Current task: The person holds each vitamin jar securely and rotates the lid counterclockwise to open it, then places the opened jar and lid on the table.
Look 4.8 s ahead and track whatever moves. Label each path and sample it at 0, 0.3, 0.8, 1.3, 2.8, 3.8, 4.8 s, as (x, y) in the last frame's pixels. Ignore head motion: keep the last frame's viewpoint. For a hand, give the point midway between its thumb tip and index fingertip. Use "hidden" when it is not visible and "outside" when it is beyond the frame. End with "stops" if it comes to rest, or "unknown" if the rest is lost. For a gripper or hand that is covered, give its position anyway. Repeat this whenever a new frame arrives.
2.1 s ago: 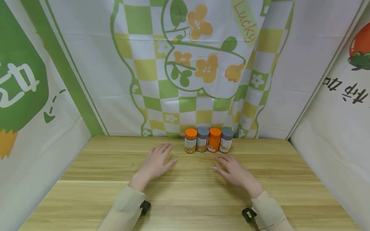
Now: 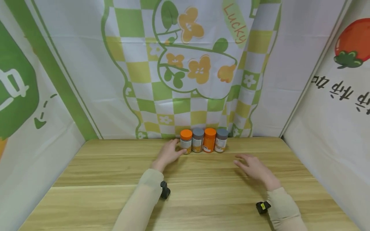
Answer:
gray vitamin jar with white label: (186, 145) (186, 145) (186, 145) (186, 144) (181, 147) (180, 152) (181, 157)
orange jar lid: (186, 134) (186, 134) (186, 134) (186, 134) (184, 138) (185, 144) (189, 151)
left hand: (178, 144) (179, 144) (181, 144) (182, 143) (178, 146) (175, 153) (177, 159)
right hand: (229, 157) (233, 157) (237, 157) (238, 156) (226, 156) (212, 154) (196, 151)

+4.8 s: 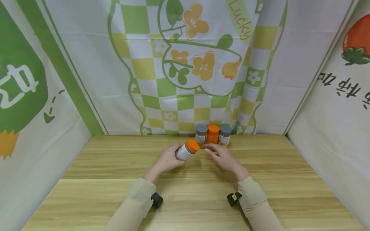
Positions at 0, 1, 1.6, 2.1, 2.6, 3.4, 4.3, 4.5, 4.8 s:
gray vitamin jar with white label: (185, 152) (188, 156) (189, 157) stops
orange jar lid: (193, 146) (197, 152) (197, 153) (198, 152) (199, 151) (199, 152) (200, 154) stops
left hand: (181, 155) (183, 159) (183, 160) stops
right hand: (199, 147) (189, 144) (190, 147) (192, 148) (194, 150) stops

